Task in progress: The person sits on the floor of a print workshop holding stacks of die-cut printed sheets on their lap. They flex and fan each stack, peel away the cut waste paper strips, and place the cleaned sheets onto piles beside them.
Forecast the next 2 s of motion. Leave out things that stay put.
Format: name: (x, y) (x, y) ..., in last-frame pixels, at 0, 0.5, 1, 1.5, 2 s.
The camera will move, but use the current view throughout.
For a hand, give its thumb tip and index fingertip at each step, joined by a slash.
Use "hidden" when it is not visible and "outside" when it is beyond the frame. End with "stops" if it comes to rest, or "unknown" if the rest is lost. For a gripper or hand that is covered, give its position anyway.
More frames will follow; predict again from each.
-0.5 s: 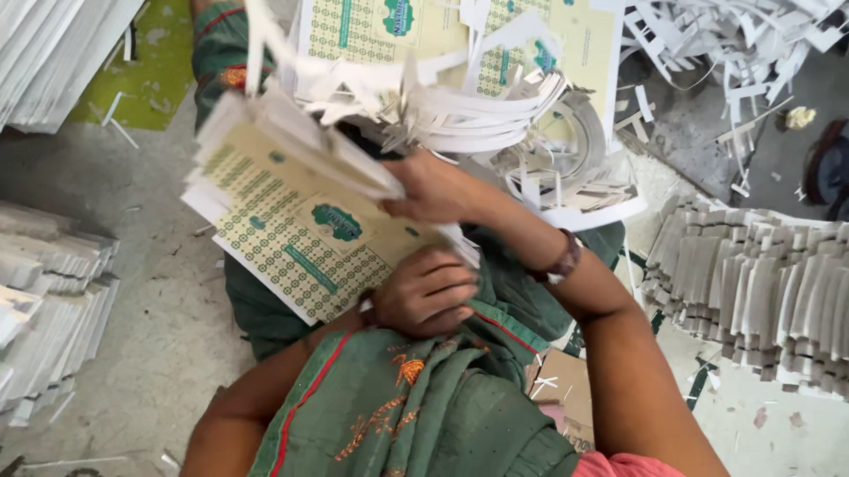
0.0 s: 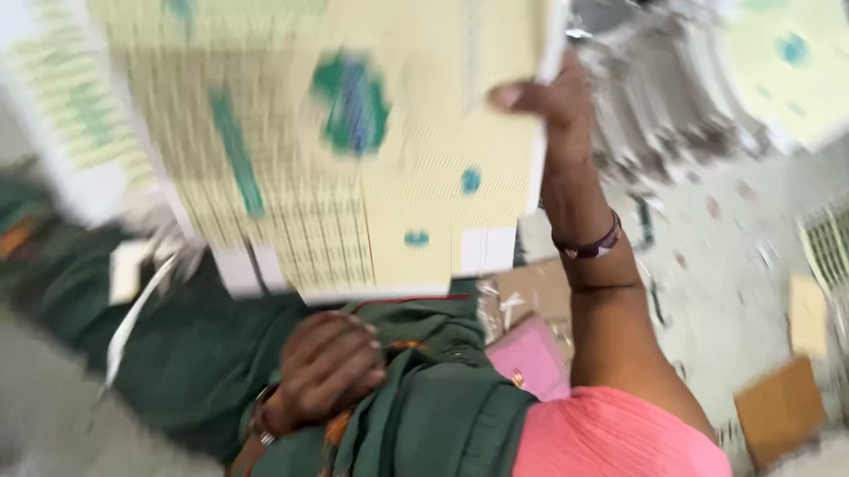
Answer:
stack of die-cut yellow and green printed sheets: (345, 139) (813, 93) (780, 65) stops
bundle of white waste paper strips: (157, 245) (318, 148) (308, 157) stops
left hand: (378, 356)/(369, 341) (319, 197)/(305, 170) (276, 204)/(272, 191) unknown
right hand: (525, 106)/(509, 82) outside outside unknown

